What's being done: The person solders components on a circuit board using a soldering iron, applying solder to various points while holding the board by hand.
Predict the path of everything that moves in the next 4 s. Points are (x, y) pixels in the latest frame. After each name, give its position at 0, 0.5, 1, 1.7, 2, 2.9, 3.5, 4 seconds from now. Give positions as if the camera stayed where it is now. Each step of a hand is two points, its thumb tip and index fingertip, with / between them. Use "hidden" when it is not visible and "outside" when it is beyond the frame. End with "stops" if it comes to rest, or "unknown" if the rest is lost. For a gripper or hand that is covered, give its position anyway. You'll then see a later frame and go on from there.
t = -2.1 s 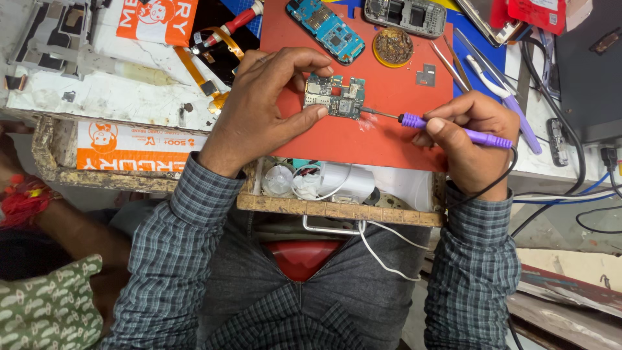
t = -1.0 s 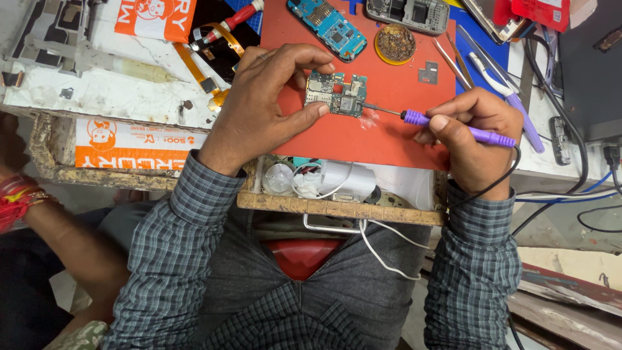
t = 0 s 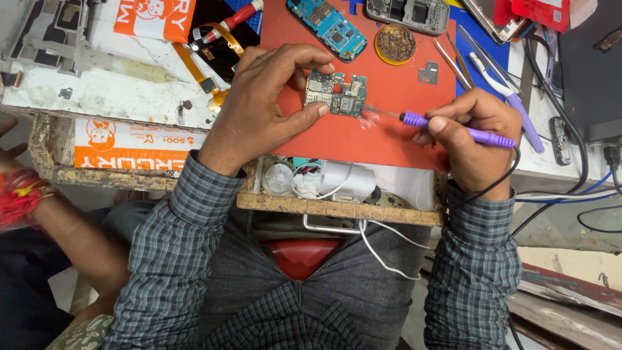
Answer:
purple soldering iron: (439, 126) (439, 124) (441, 124) (442, 126) (443, 126) (433, 126) (431, 123) (427, 122)

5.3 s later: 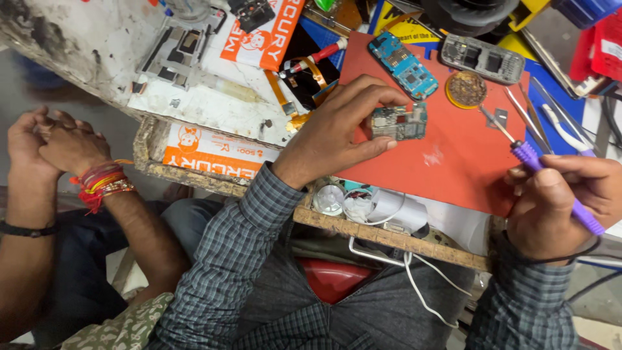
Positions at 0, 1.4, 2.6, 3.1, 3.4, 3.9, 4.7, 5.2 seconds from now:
small dark green circuit board: (399, 122) (398, 134) stops
purple soldering iron: (540, 171) (444, 206) (438, 208) (443, 205) (439, 206) (438, 207) (441, 206) (434, 206)
left hand: (393, 147)/(401, 105) (405, 166)/(408, 112) (401, 167)/(407, 116) stops
right hand: (547, 167)/(554, 169) (439, 203)/(453, 202) (435, 204)/(445, 206) (441, 201)/(450, 202) (437, 203)/(446, 203) (436, 203)/(445, 205) (436, 202)/(446, 201) (429, 204)/(440, 204)

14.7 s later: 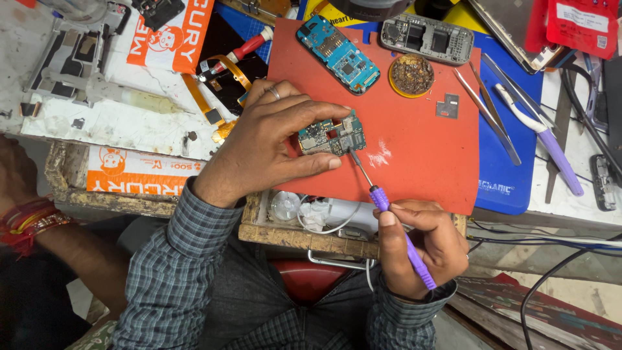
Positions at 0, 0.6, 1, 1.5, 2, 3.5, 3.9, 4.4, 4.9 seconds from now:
purple soldering iron: (391, 216) (390, 216) (391, 216) (390, 215) (386, 213) (383, 212) (383, 212) (384, 212) (378, 215)
right hand: (390, 207)/(396, 214) (388, 209)/(396, 210) (390, 209)/(400, 211) (389, 209)/(398, 211) (383, 209)/(395, 210) (379, 211)/(389, 211) (380, 209)/(390, 210) (376, 208)/(390, 208) (366, 212)/(381, 212)

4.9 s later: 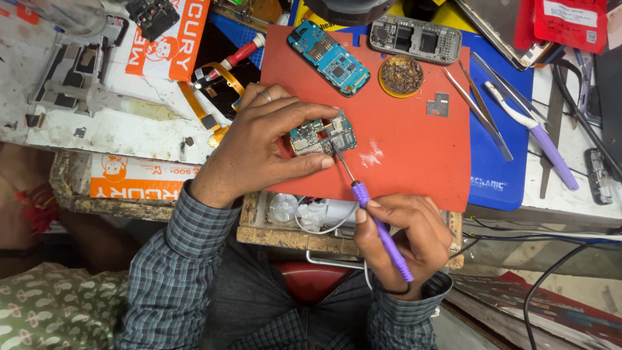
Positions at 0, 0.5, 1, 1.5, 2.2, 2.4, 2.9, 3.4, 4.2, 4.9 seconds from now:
right hand: (360, 209)/(375, 209) (367, 200)/(381, 199) (362, 204)/(375, 204) (370, 198)/(383, 197) (365, 202)/(379, 203) (368, 201)/(381, 200) (365, 203)/(378, 204) (367, 205)/(380, 206) (364, 208)/(378, 210) (370, 204)/(380, 204)

